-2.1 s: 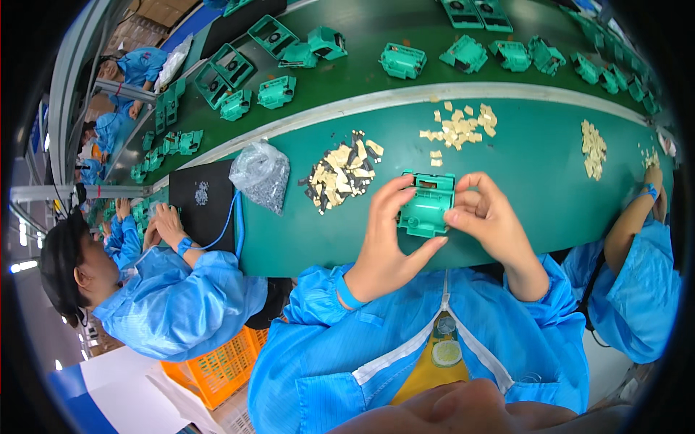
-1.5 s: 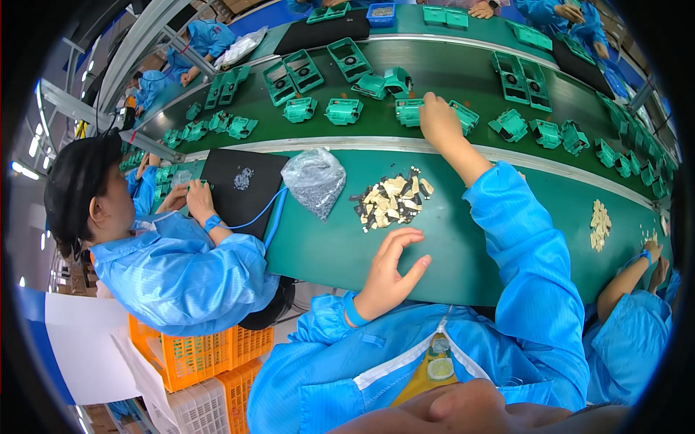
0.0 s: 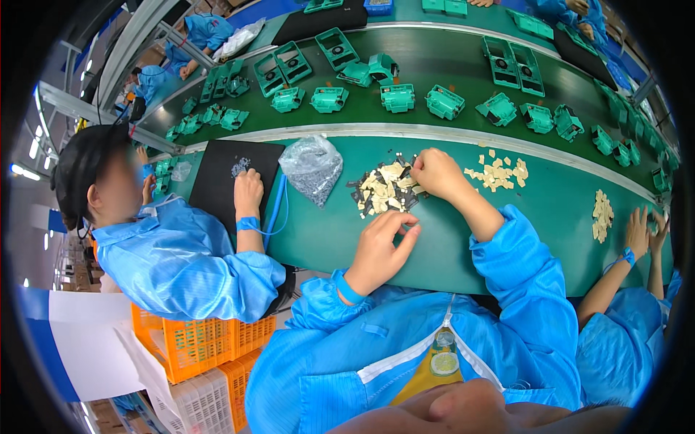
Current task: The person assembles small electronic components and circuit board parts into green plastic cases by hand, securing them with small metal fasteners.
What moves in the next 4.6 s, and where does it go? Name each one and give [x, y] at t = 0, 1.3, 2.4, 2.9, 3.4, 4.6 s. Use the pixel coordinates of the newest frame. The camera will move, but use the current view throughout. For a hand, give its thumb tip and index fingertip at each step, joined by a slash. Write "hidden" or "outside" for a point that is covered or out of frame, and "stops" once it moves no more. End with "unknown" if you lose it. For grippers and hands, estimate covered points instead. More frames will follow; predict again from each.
small black adhesive flex strip: [414, 165] [467, 193] [504, 181] [505, 184] [514, 183] [520, 189]
left hand: [418, 231]/[414, 222] [403, 181]/[397, 172] [500, 186]/[501, 180] [499, 188]/[503, 183] [494, 178]/[493, 176] [518, 197]/[516, 191]
right hand: [415, 172]/[419, 166] [480, 186]/[475, 180] [508, 186]/[503, 182] [508, 187]/[506, 185] [523, 184]/[519, 184] [527, 192]/[527, 190]

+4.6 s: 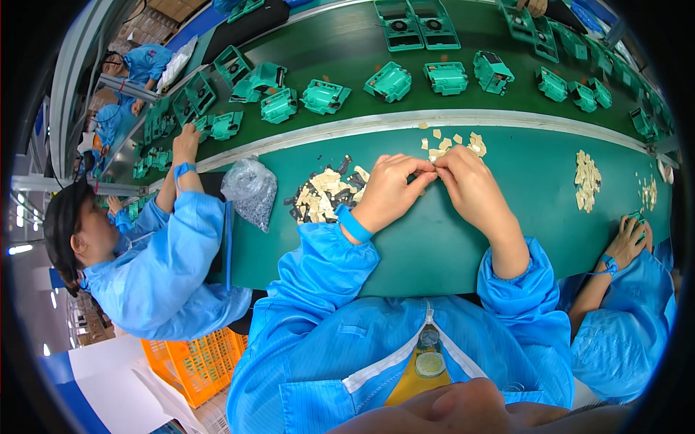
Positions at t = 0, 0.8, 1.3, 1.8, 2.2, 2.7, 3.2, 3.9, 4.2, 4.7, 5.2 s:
green plastic case: [492, 72] [492, 72] [492, 72] [492, 72] [489, 67] [492, 199] [499, 235] [480, 239] stops
small black adhesive flex strip: [433, 168] [442, 171] [451, 169] [462, 146] [479, 164] [502, 190] [522, 217] [503, 254] stops
right hand: [443, 170]/[442, 168] [454, 178]/[449, 173] [461, 162]/[462, 162] [468, 145]/[475, 159] [479, 83]/[482, 79] [492, 179]/[469, 123] [526, 216]/[524, 215] [499, 256]/[504, 255] [498, 257]/[505, 254] [496, 252]/[502, 253] [493, 252]/[500, 254]

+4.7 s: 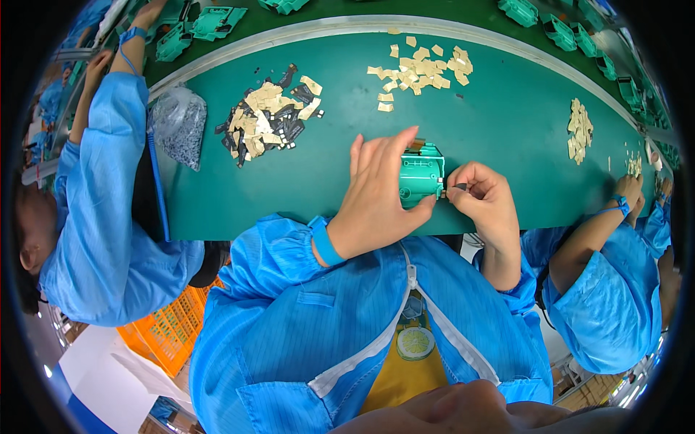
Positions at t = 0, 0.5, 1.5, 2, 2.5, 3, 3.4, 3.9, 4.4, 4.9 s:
green plastic case: [420, 176] [421, 173] [425, 174] [420, 177] [418, 189] [413, 191] [412, 189] [409, 190] [406, 162] outside
small black adhesive flex strip: [457, 189] [453, 189] [452, 189] [446, 191] [420, 201] [407, 204] [403, 205] [398, 207] [415, 181] hidden
left hand: [425, 198]/[416, 129] [425, 195]/[416, 132] [425, 196]/[416, 133] [421, 206]/[405, 129] [410, 219]/[398, 148] [396, 221]/[392, 151] [391, 221]/[392, 151] [393, 222]/[392, 150] [401, 195]/[374, 117] [375, 191]/[360, 139]
right hand: [448, 191]/[456, 192] [444, 190]/[454, 193] [443, 196]/[453, 193] [441, 195]/[448, 195] [429, 208]/[429, 211] [418, 214]/[420, 215] [416, 215]/[422, 218] [412, 215]/[420, 216] [415, 193]/[431, 160] outside

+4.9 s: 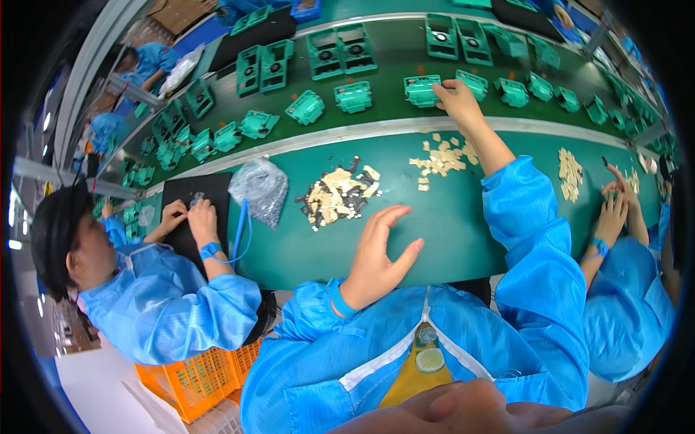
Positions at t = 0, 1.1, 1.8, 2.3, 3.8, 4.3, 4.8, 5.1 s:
small black adhesive flex strip: hidden [362, 162] [433, 163] [450, 164] [458, 166] [459, 170] [464, 167] [463, 163]
left hand: [418, 244]/[407, 209] [396, 245]/[393, 232] [431, 168]/[430, 156] [448, 165]/[446, 156] [453, 175]/[454, 168] [451, 172]/[450, 168] [451, 166]/[450, 160] [459, 170]/[457, 161]
right hand: [432, 85]/[442, 84] [368, 160]/[367, 158] [437, 175]/[431, 171] [452, 174]/[455, 159] [464, 172]/[464, 170] [465, 173]/[463, 171] [473, 166]/[468, 162] [473, 168]/[469, 161]

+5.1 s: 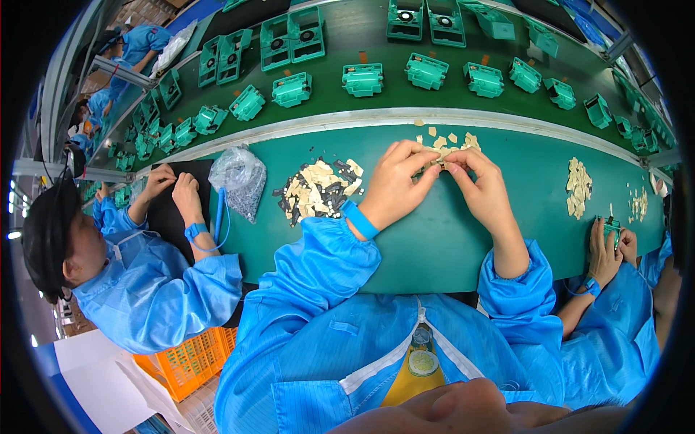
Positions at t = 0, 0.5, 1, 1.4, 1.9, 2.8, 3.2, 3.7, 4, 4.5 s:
small black adhesive flex strip: [441, 161] [444, 165] [457, 161] [449, 160] [452, 165] [457, 166] [458, 168] [466, 169] [475, 153] [474, 155]
left hand: [435, 168]/[434, 157] [434, 172]/[434, 167] [431, 164]/[428, 158] [428, 165]/[428, 159] [444, 169]/[443, 160] [451, 170]/[449, 165] [451, 175]/[452, 172] [456, 177]/[458, 174] [454, 170]/[456, 165] [461, 180]/[468, 175]
right hand: [453, 167]/[450, 158] [451, 165]/[456, 159] [460, 161]/[464, 154] [458, 162]/[461, 154] [458, 170]/[461, 164] [467, 172]/[471, 167] [465, 175]/[467, 171] [474, 172]/[477, 169] [481, 152]/[481, 152] [474, 155]/[473, 174]

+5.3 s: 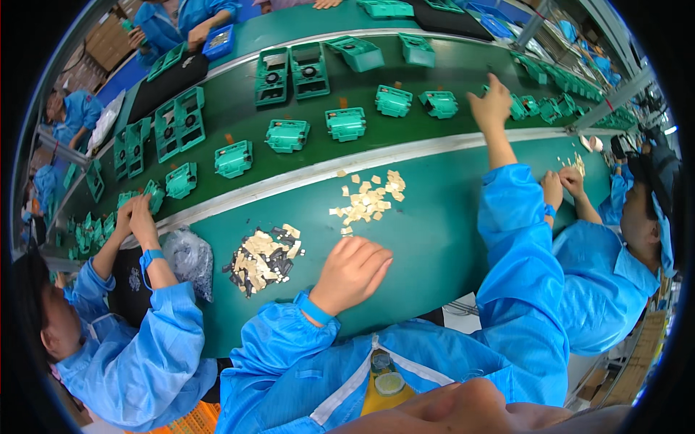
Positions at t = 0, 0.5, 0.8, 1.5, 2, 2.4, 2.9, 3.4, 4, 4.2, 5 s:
green plastic case: [488, 95] [436, 132] [390, 245] [395, 259] [380, 279] [378, 283] [383, 282] [373, 291] [381, 292] stops
small black adhesive flex strip: [431, 135] [466, 101] [426, 221] [451, 220] [419, 235] [411, 264] [423, 254] [409, 280] [411, 294] stops
left hand: [386, 261]/[388, 255] [380, 253]/[381, 246] [351, 224]/[345, 208] [391, 275]/[394, 230] [388, 313]/[371, 252] [389, 316]/[373, 253] [351, 310]/[337, 268] [377, 317]/[357, 267] [387, 307]/[375, 262] stops
right hand: [471, 94]/[490, 75] [452, 148]/[462, 110] [417, 252]/[422, 221] [433, 262]/[449, 227] [417, 268]/[421, 243] [418, 269]/[416, 270] [424, 262]/[422, 261] [414, 277]/[414, 280] [406, 298]/[417, 298] stops

